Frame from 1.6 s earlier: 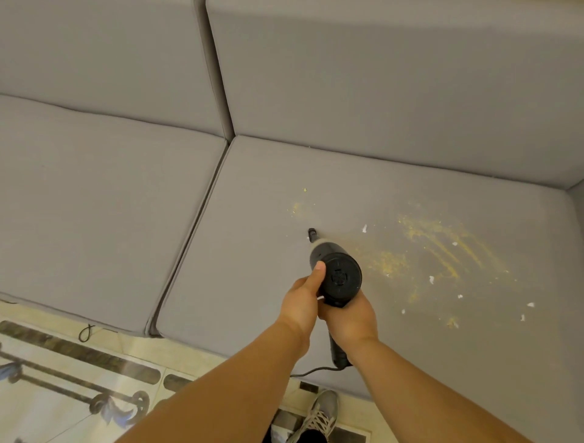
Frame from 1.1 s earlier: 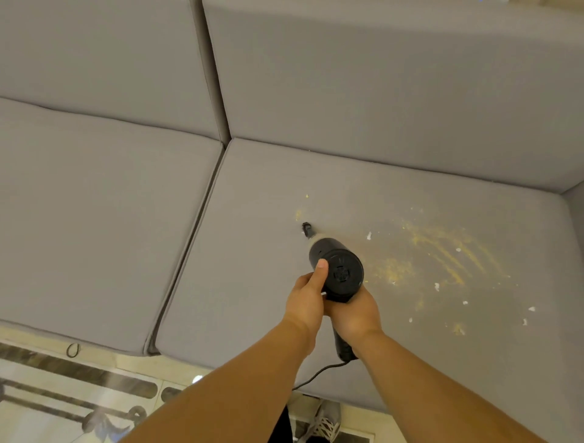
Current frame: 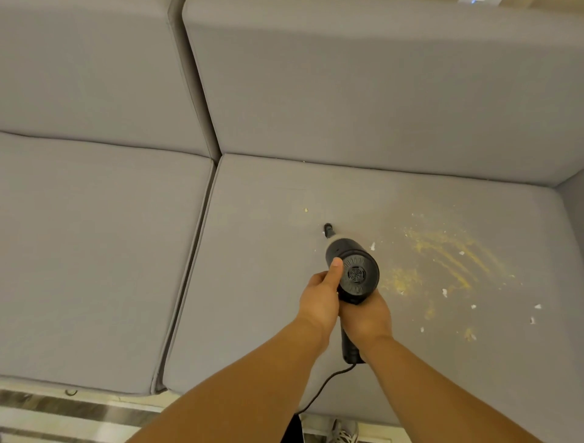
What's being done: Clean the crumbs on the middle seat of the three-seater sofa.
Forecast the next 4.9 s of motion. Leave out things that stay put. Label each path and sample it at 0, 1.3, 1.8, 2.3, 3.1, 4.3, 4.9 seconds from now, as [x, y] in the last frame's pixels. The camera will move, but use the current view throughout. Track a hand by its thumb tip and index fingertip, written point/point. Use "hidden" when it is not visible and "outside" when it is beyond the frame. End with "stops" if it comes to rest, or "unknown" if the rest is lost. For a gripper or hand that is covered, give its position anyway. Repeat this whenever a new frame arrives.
black handheld vacuum cleaner: [353, 269] [322, 235] [312, 252] [314, 242] [338, 164] [324, 256] [371, 295]
left hand: [338, 259]/[344, 271] [305, 224]/[308, 240] [294, 241]/[297, 256] [297, 231]/[302, 244] [325, 152]/[328, 169] [310, 248]/[309, 258] [359, 290]/[350, 294]
right hand: [331, 301]/[339, 283] [306, 275]/[309, 259] [295, 291]/[297, 276] [293, 276]/[298, 260] [323, 194]/[327, 181] [315, 299]/[312, 282] [358, 343]/[356, 323]

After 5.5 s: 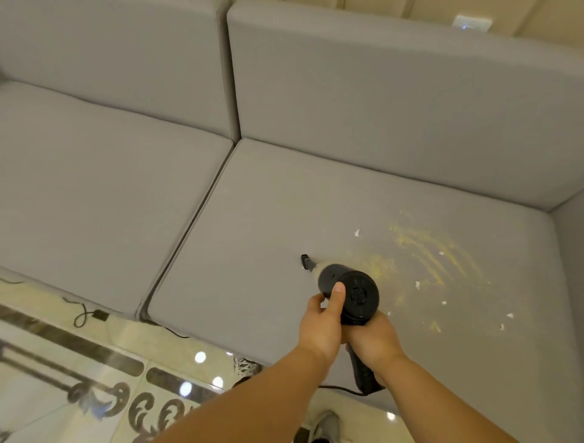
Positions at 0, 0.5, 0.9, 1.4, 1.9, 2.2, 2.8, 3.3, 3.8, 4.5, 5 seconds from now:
black handheld vacuum cleaner: [351, 291] [339, 316] [374, 328] [396, 330] [385, 297] [429, 297] [410, 274] [422, 280] [462, 300] [419, 355] [390, 391]
left hand: [340, 282]/[334, 291] [328, 312]/[326, 317] [362, 319]/[360, 323] [384, 320]/[381, 325] [376, 289]/[374, 296] [422, 291]/[426, 299] [404, 270]/[403, 281] [421, 273]/[404, 281] [466, 293]/[436, 295] [419, 354]/[392, 346] [388, 395]/[364, 380]
right hand: [339, 333]/[336, 324] [327, 365]/[327, 338] [352, 369]/[359, 345] [364, 364]/[378, 344] [362, 329]/[367, 311] [404, 330]/[409, 310] [395, 311]/[394, 293] [415, 323]/[412, 310] [447, 342]/[442, 325] [407, 399]/[402, 378] [373, 432]/[371, 412]

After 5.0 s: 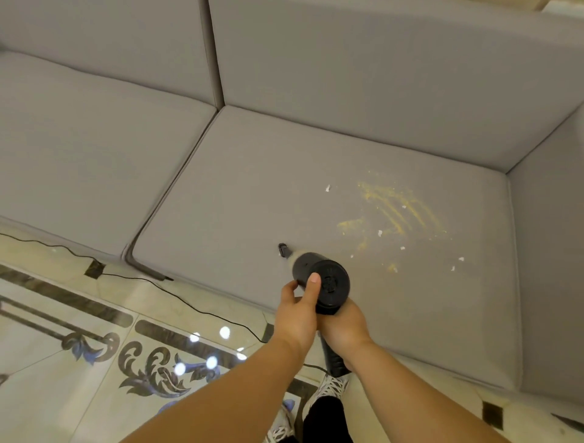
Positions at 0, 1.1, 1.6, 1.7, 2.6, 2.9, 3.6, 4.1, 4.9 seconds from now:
black handheld vacuum cleaner: [324, 281] [350, 329] [344, 338] [378, 341] [388, 294] [429, 292] [450, 277] [432, 264] [428, 242]
left hand: [316, 273]/[304, 276] [336, 325]/[333, 324] [331, 335]/[324, 332] [367, 336]/[360, 334] [382, 288]/[369, 291] [425, 287]/[410, 290] [447, 270]/[432, 274] [432, 256]/[413, 262] [426, 233]/[408, 240]
right hand: [308, 315]/[309, 301] [330, 359]/[339, 346] [328, 368]/[335, 354] [359, 371]/[366, 353] [372, 322]/[374, 307] [410, 319]/[416, 305] [432, 303]/[437, 293] [417, 289]/[419, 276] [412, 269]/[415, 260]

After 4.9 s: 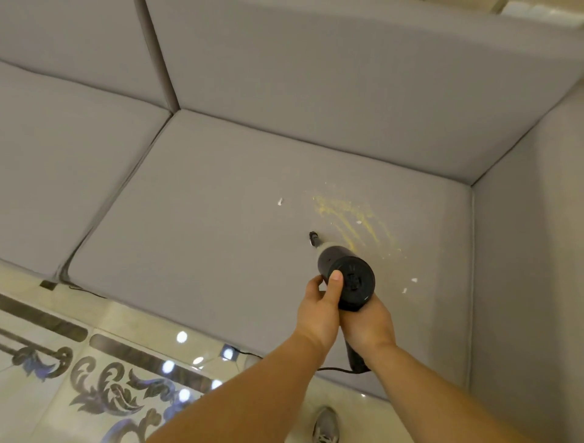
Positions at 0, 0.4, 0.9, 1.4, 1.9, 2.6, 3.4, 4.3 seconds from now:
black handheld vacuum cleaner: [348, 277] [341, 268] [320, 251] [311, 219] [309, 213] [324, 207] [373, 209] [380, 177]
left hand: [337, 271]/[329, 273] [330, 259]/[324, 263] [309, 240]/[302, 246] [299, 205]/[296, 215] [297, 199]/[295, 209] [313, 191]/[311, 203] [368, 192]/[360, 205] [375, 159]/[367, 174]
right hand: [331, 306]/[337, 294] [322, 292]/[331, 279] [300, 279]/[306, 266] [293, 241]/[302, 232] [288, 236]/[301, 225] [302, 227]/[315, 217] [353, 233]/[362, 223] [360, 201]/[367, 193]

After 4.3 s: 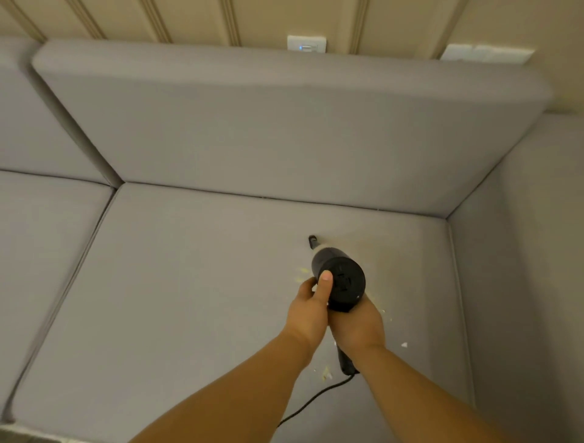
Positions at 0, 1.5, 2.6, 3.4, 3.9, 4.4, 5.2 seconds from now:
black handheld vacuum cleaner: [340, 278] [385, 288] [351, 319] [326, 349] [368, 369] [337, 442] [323, 442]
left hand: [329, 271]/[326, 274] [378, 281]/[370, 285] [346, 317]/[333, 317] [315, 351]/[310, 350] [356, 372]/[349, 364] outside/[319, 438] outside/[308, 441]
right hand: [323, 306]/[330, 293] [365, 318]/[372, 303] [341, 360]/[340, 337] [318, 392]/[315, 371] [353, 413]/[353, 386] outside outside

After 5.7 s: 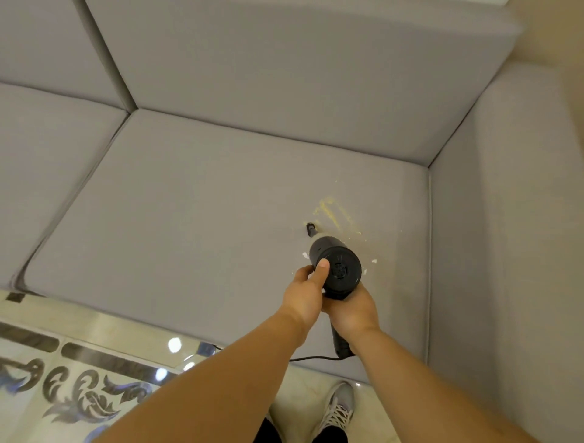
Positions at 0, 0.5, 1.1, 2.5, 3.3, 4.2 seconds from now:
black handheld vacuum cleaner: [337, 268] [317, 266] [329, 305] [327, 353] [408, 364] [410, 365]
left hand: [324, 260]/[321, 265] [305, 261]/[302, 269] [319, 304]/[313, 308] [316, 353]/[313, 350] [407, 360]/[391, 357] [408, 364]/[392, 353]
right hand: [317, 300]/[325, 279] [308, 304]/[307, 284] [325, 349]/[322, 325] [306, 392]/[314, 360] [382, 408]/[384, 382] [376, 394]/[389, 371]

